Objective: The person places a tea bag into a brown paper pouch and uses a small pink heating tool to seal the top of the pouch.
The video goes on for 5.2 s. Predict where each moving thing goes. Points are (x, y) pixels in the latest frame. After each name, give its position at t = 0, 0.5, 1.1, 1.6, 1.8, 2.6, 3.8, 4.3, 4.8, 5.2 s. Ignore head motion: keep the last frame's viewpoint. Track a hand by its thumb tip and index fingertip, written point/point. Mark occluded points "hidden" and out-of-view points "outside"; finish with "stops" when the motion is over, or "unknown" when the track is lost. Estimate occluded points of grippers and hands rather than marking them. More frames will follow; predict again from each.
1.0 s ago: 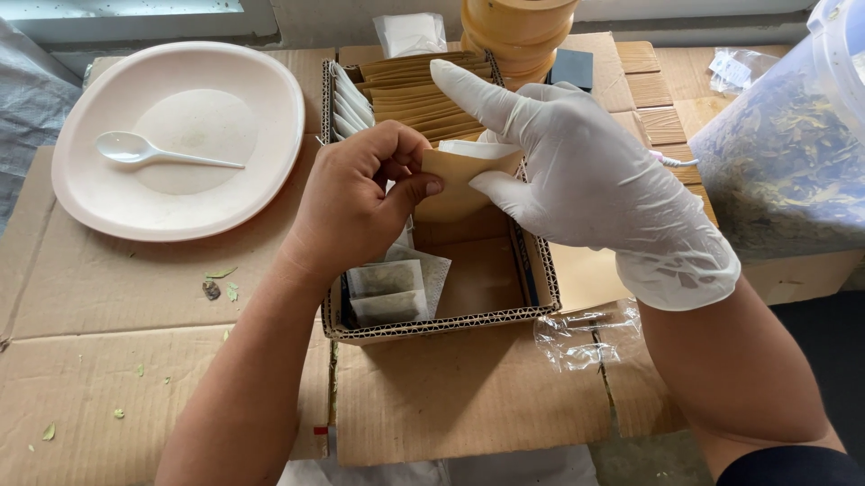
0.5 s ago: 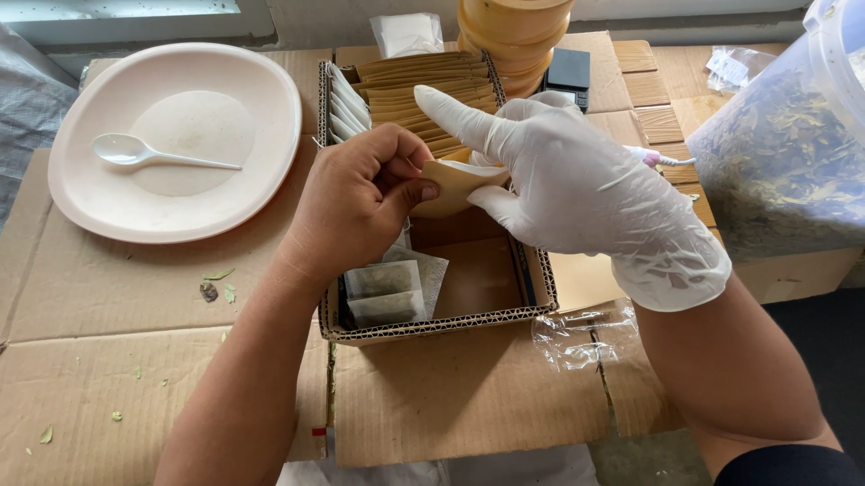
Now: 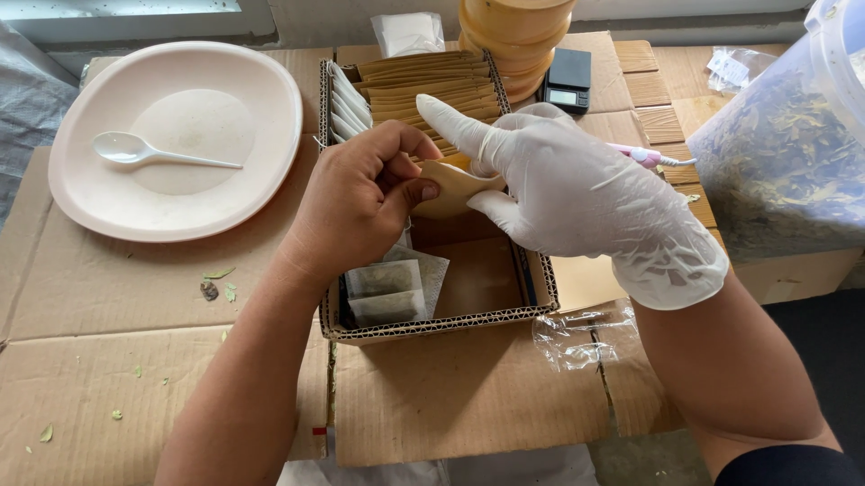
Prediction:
left hand: (435, 187)/(429, 165) (431, 189)/(435, 163) (431, 191)/(436, 165) (430, 188)/(434, 161) (432, 188)/(434, 160) (427, 184)/(432, 159) (420, 173)/(422, 166) (422, 182)/(424, 175) stops
right hand: (490, 196)/(426, 103) (492, 187)/(430, 88) (484, 189)/(429, 94) (484, 182)/(429, 87) (486, 185)/(425, 96) (473, 180)/(432, 87) (520, 148)/(478, 55) (517, 134)/(483, 56) (509, 126)/(468, 65) (479, 152)/(450, 73)

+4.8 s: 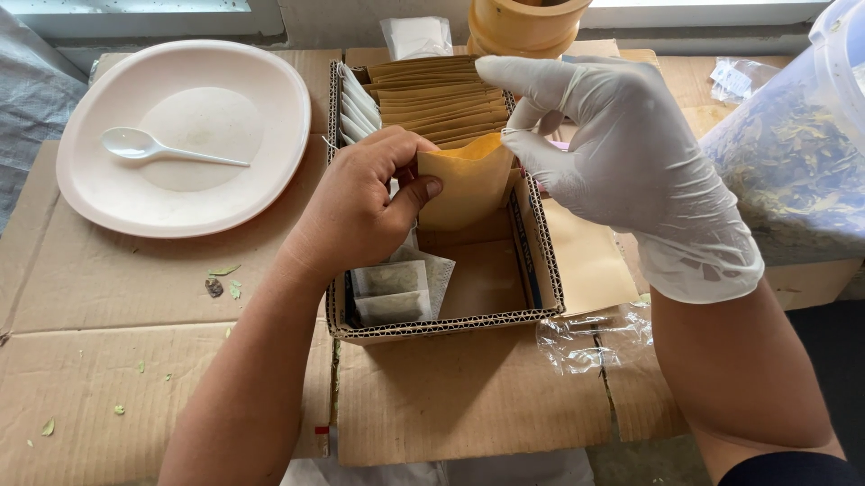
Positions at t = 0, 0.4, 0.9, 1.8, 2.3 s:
right hand: (519, 130)/(482, 69) (490, 155)/(464, 76) (545, 136)/outside (537, 158)/(474, 34) (515, 177)/(450, 63)

